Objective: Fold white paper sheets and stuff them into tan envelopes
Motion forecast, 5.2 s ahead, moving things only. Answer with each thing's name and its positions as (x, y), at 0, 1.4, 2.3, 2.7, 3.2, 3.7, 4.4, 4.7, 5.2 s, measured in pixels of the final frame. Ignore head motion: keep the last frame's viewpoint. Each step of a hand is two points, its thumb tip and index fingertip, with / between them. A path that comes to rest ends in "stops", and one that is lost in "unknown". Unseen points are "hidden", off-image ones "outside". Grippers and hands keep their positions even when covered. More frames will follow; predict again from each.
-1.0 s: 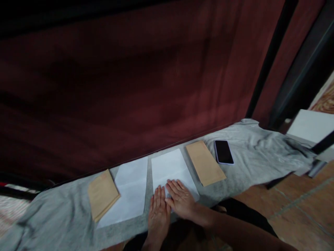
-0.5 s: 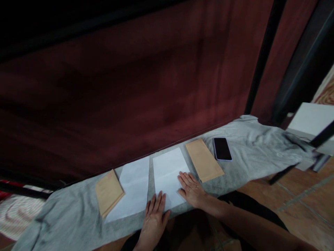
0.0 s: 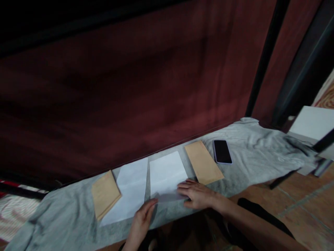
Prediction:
left hand: (153, 207)/(157, 203) (150, 183)/(151, 183) (151, 182)/(151, 174) (166, 176)/(163, 168) (160, 179)/(155, 171) (160, 179)/(156, 171) (168, 172)/(165, 164) (160, 177)/(155, 170) (162, 187)/(159, 178)
right hand: (184, 205)/(175, 193) (183, 172)/(182, 163) (167, 181)/(165, 172) (170, 176)/(167, 168) (175, 168)/(177, 160) (169, 174)/(169, 165) (174, 171)/(174, 162) (173, 170)/(174, 162) (171, 180)/(169, 171)

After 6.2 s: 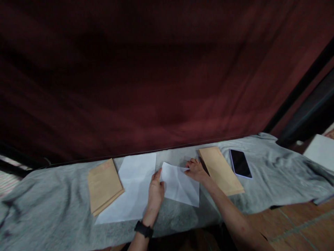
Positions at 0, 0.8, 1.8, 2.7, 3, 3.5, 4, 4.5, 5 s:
white paper sheet: (180, 184) (176, 174) (178, 178) stops
left hand: (160, 182)/(162, 168) (167, 183)/(164, 167) (180, 181)/(174, 171) (182, 176)/(182, 168) (187, 168)/(189, 161) (170, 177)/(166, 167) (172, 200)/(167, 186) (168, 190)/(162, 177) (169, 187)/(172, 178)
right hand: (187, 172)/(185, 170) (190, 172)/(188, 166) (180, 183)/(176, 172) (181, 191)/(179, 178) (180, 193)/(180, 181) (182, 194)/(179, 180) (186, 193)/(184, 179) (182, 206)/(180, 185) (187, 194)/(179, 186)

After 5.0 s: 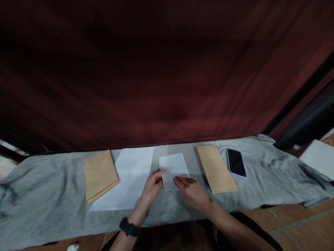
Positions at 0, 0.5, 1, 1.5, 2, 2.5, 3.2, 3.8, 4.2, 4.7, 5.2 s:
white paper sheet: (174, 171) (177, 165) (175, 173) (174, 173) (174, 173) (174, 173) (173, 173) (172, 165) (166, 169) (173, 160) (175, 170)
left hand: (164, 180)/(167, 173) (166, 170)/(166, 170) (164, 178)/(165, 173) (167, 179)/(166, 169) (173, 185)/(166, 172) (168, 185)/(165, 172) (163, 173)/(161, 168) (167, 166)/(162, 168) (174, 182)/(173, 182) (174, 176)/(171, 175) (177, 184)/(175, 184)
right hand: (181, 189)/(173, 180) (199, 156)/(199, 148) (186, 175)/(184, 164) (174, 191)/(171, 179) (181, 185)/(181, 172) (182, 185)/(181, 172) (181, 190)/(181, 176) (187, 178)/(184, 167) (181, 180)/(178, 170) (188, 172)/(184, 161) (178, 184)/(173, 175)

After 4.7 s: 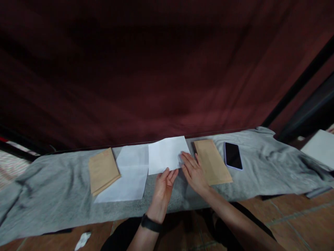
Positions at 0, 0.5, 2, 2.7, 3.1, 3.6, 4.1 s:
white paper sheet: (169, 155) (172, 165) stops
left hand: (170, 170)/(167, 169) (174, 178)/(172, 177) (172, 174)/(175, 164) (170, 168)/(171, 159) (165, 168)/(162, 158) (173, 171)/(172, 161) (165, 172)/(161, 163)
right hand: (183, 166)/(180, 155) (175, 178)/(171, 169) (176, 174)/(173, 167) (171, 164)/(170, 157) (177, 162)/(180, 153) (179, 163)/(183, 154) (182, 167)/(185, 156)

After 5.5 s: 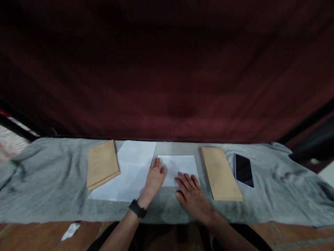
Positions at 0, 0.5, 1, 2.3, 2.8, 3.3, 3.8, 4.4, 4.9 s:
white paper sheet: (176, 171) (176, 169) (179, 156) (175, 174) stops
left hand: (162, 167)/(161, 159) (162, 169)/(159, 160) (167, 167)/(167, 162) (171, 174)/(171, 163) (181, 182)/(179, 169) (181, 184)/(180, 170) (175, 174)/(175, 163) (168, 170)/(164, 159) (175, 175)/(174, 164)
right hand: (178, 193)/(175, 180) (178, 186)/(173, 173) (191, 160)/(189, 157) (192, 177)/(191, 173) (193, 176)/(193, 166) (182, 175)/(180, 165) (179, 175)/(176, 165) (180, 174)/(181, 163) (181, 174)/(182, 163)

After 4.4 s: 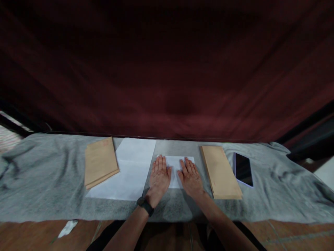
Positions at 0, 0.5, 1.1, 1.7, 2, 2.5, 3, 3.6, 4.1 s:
left hand: (168, 169)/(164, 157) (175, 174)/(175, 162) (171, 174)/(172, 162) (174, 179)/(173, 166) (176, 186)/(172, 170) (172, 186)/(173, 172) (169, 186)/(167, 171) (165, 191)/(172, 178) (164, 187)/(172, 180)
right hand: (180, 172)/(181, 161) (181, 172)/(182, 162) (178, 175)/(176, 164) (181, 174)/(184, 162) (183, 174)/(186, 162) (178, 183)/(176, 170) (184, 188)/(182, 173) (199, 190)/(184, 177) (200, 190)/(184, 179)

